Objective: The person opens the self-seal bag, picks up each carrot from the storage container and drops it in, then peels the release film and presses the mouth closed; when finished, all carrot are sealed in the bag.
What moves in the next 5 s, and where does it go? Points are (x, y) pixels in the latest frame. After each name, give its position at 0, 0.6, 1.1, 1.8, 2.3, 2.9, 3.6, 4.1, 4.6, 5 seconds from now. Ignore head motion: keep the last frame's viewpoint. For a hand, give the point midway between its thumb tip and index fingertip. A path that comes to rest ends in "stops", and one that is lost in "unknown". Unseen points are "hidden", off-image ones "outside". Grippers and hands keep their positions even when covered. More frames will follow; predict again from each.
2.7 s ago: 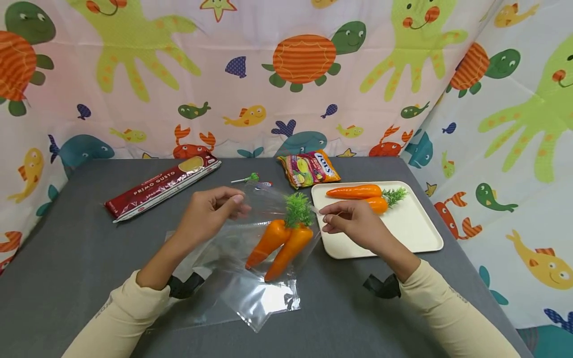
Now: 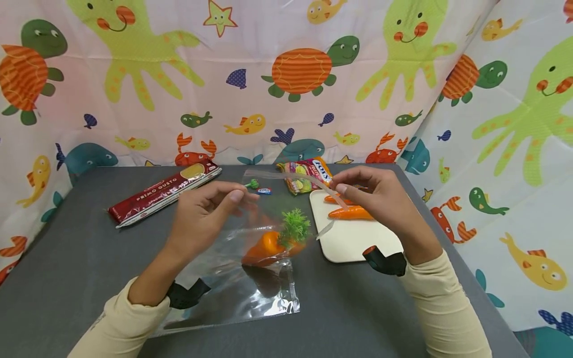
left hand: (250, 194) (264, 197) (266, 199) (269, 199) stops
right hand: (337, 186) (289, 195) (281, 184) (279, 187) (280, 189) (279, 187) (284, 187) (285, 194) stops

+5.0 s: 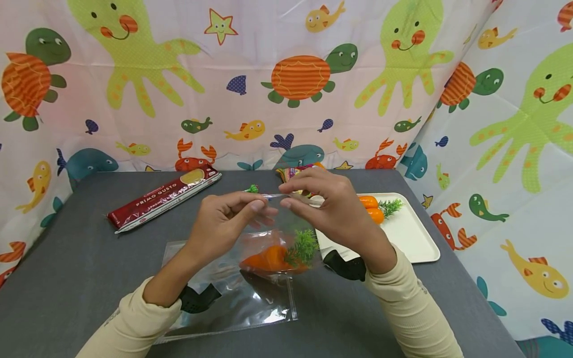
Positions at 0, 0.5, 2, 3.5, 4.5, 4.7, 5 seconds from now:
right hand: (285, 199) (287, 200) (298, 196) (283, 197) stops

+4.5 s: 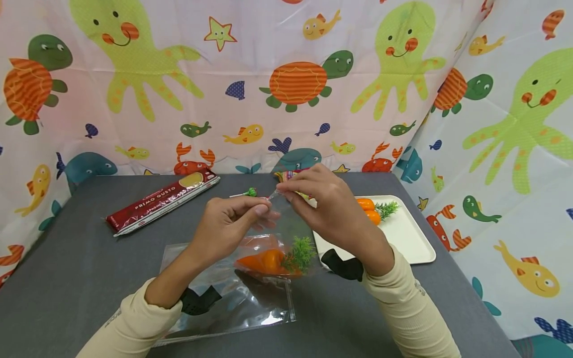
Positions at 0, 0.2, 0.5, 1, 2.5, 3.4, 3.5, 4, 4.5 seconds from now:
thin clear release film strip: hidden hidden hidden hidden (283, 196) (288, 212) (291, 211) (294, 208) (291, 203)
left hand: (272, 209) (272, 209) (272, 209) (273, 209) (277, 211) (264, 205) (264, 205) (261, 204) (255, 197)
right hand: (284, 195) (284, 197) (284, 196) (286, 203) (297, 192) (315, 186) (317, 186) (321, 191) (319, 202)

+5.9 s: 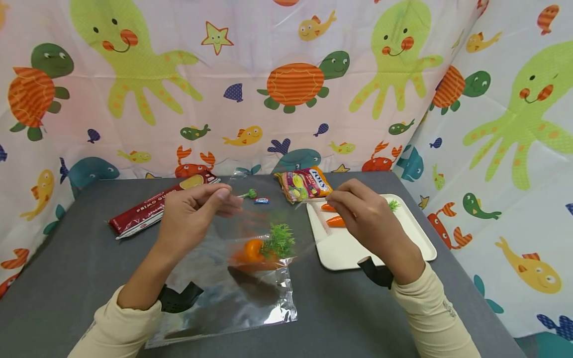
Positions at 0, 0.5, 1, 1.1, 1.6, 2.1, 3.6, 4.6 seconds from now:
clear self-seal bag with two toy carrots: (258, 229) (250, 229) (247, 229) (247, 229) (246, 227) stops
thin clear release film strip: (306, 202) (313, 202) (322, 204) (323, 204) (334, 205) (339, 208) (351, 229) (348, 272)
left hand: (237, 193) (230, 193) (226, 191) (226, 191) (224, 189) (222, 189) (217, 188) (217, 189)
right hand: (328, 204) (336, 204) (345, 207) (348, 207) (358, 208) (366, 211) (374, 235) (374, 272)

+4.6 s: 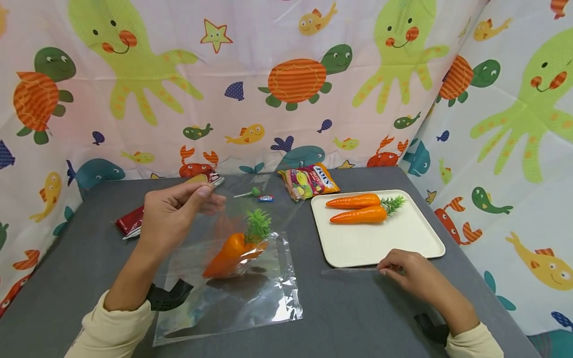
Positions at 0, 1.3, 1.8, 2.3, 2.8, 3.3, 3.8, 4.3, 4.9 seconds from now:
clear self-seal bag with two toy carrots: (244, 226) (243, 225) (242, 226) (242, 226) (243, 227) (244, 227) (246, 228) (250, 230) (266, 234)
thin clear release film strip: (353, 271) (370, 273) (366, 274) (366, 274) (366, 274) hidden hidden hidden hidden
right hand: (379, 270) (397, 260) (387, 244) (349, 222) (309, 217) (289, 214) (287, 215) (293, 221) (316, 205)

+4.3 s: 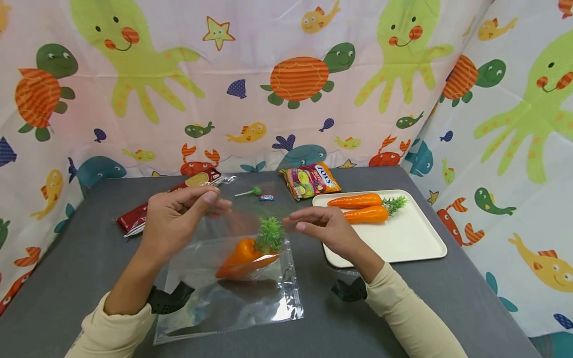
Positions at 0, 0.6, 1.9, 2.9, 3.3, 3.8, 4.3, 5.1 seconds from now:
clear self-seal bag with two toy carrots: (252, 230) (268, 234) (272, 236) (267, 242) (268, 239) (267, 243) (265, 246) (261, 247)
left hand: (224, 196) (226, 196) (235, 199) (227, 203) (229, 209) (226, 202) (222, 215) (218, 216)
right hand: (295, 221) (318, 205) (322, 201) (323, 202) (325, 204) (327, 208) (326, 208) (326, 215)

